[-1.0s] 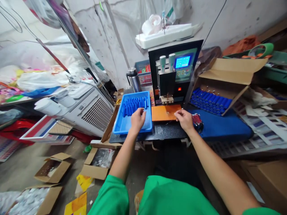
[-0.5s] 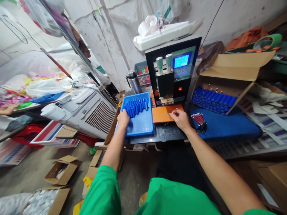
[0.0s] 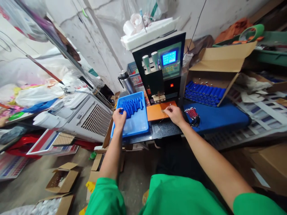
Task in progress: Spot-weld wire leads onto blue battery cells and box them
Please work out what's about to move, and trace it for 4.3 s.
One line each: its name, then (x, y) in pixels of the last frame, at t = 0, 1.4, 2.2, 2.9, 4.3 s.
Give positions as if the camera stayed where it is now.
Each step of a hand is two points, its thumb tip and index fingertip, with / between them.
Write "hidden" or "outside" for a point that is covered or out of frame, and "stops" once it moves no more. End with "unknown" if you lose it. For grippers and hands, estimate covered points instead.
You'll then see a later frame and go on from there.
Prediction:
blue battery cell: (121, 111) (158, 106) (158, 106) (159, 106) (161, 104)
red and black wire lead: (166, 109) (163, 101) (163, 101) (163, 101) (160, 109)
left hand: (125, 111)/(124, 109) (162, 106)/(161, 104) (162, 106)/(161, 104) (162, 106)/(162, 104) (160, 110)/(161, 110)
right hand: (165, 110)/(166, 111) (163, 100)/(163, 102) (163, 100)/(163, 103) (163, 101)/(163, 103) (162, 109)/(163, 109)

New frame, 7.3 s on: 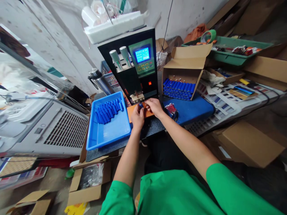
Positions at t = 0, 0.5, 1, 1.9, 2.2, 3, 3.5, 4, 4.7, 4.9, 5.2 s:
right hand: (144, 101)/(146, 104) (141, 102)/(143, 105) (141, 102)/(143, 104) (141, 102)/(143, 104) (139, 101)/(144, 105) (143, 107)/(142, 105) (142, 108)/(142, 106) (144, 107)/(143, 99) (148, 111)/(147, 107) stops

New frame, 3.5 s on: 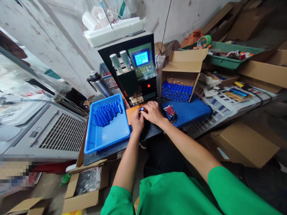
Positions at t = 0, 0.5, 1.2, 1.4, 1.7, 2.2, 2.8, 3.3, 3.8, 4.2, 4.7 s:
blue battery cell: (141, 110) (140, 111) (140, 109) (140, 110) (140, 110) (140, 110) (140, 109) (143, 109) (169, 88) (166, 85) hidden
right hand: (142, 110)/(142, 109) (143, 109)/(143, 102) (148, 113)/(147, 109) (148, 113)/(147, 109) (148, 113)/(146, 109) (148, 113)/(147, 110) (148, 110)/(147, 106) (141, 110)/(141, 109) (164, 86)/(165, 83) (163, 85)/(163, 85) (169, 92)/(167, 89)

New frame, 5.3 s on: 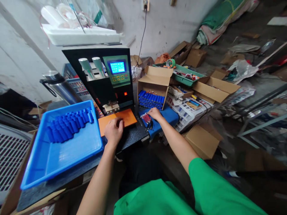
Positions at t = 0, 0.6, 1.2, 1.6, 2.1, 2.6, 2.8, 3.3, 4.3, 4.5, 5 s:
blue battery cell: hidden hidden hidden hidden hidden hidden hidden (61, 145) (72, 139) (105, 125) (115, 119)
red and black wire lead: hidden (146, 109) (152, 105) (143, 113) (126, 131) (114, 139) (113, 144) (124, 143) (134, 143) (131, 130) (130, 117)
left hand: (122, 121)/(121, 119) (122, 121)/(121, 118) (122, 121)/(121, 119) (126, 125)/(126, 123) (124, 135)/(126, 135) (114, 140)/(115, 145) (114, 145)/(115, 149) (67, 147)/(61, 137) (77, 136)/(73, 134) (108, 124)/(104, 121) (119, 120)/(118, 122)
right hand: (148, 113)/(149, 116) (146, 108)/(148, 111) (150, 98)/(153, 102) (141, 106)/(144, 110) (125, 123)/(128, 125) (114, 142)/(116, 140) (112, 146)/(115, 145) (120, 141)/(124, 143) (129, 140)/(132, 142) (129, 129)/(132, 131) (129, 116)/(130, 119)

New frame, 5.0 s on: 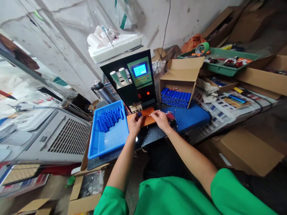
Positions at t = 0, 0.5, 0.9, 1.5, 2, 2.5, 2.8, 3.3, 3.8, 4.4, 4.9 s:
red and black wire lead: (152, 114) (142, 112) (142, 112) (142, 112) (142, 112) (145, 113) (146, 113) (143, 118) (142, 119) (147, 115) (146, 113)
left hand: (143, 116)/(141, 117) (142, 116)/(142, 115) (143, 116)/(142, 116) (142, 116)/(142, 115) (143, 116)/(143, 115) (140, 116)/(140, 114) (140, 123)/(140, 124) (143, 118)/(143, 120) (143, 120)/(143, 119) (143, 120)/(143, 115) (144, 115)/(143, 115)
right hand: (151, 113)/(152, 116) (141, 111)/(142, 113) (140, 112)/(141, 113) (141, 112)/(141, 113) (142, 113)/(143, 114) (144, 114)/(147, 116) (144, 113)/(148, 116) (144, 115)/(146, 117) (145, 115)/(146, 117) (145, 112)/(149, 115) (145, 111)/(148, 114)

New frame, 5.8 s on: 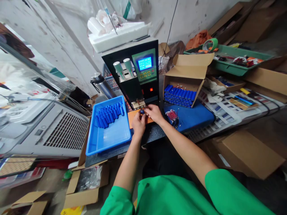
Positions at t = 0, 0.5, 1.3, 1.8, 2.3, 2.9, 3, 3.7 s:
blue battery cell: (142, 113) (141, 113) (141, 113) (141, 113) (142, 113) (159, 99) (168, 92) (173, 91)
right hand: (143, 108)/(145, 111) (143, 109)/(144, 111) (143, 108)/(143, 110) (145, 109)/(145, 111) (146, 112)/(144, 107) (157, 100)/(155, 97) (164, 92)/(163, 89) (171, 91)/(169, 87)

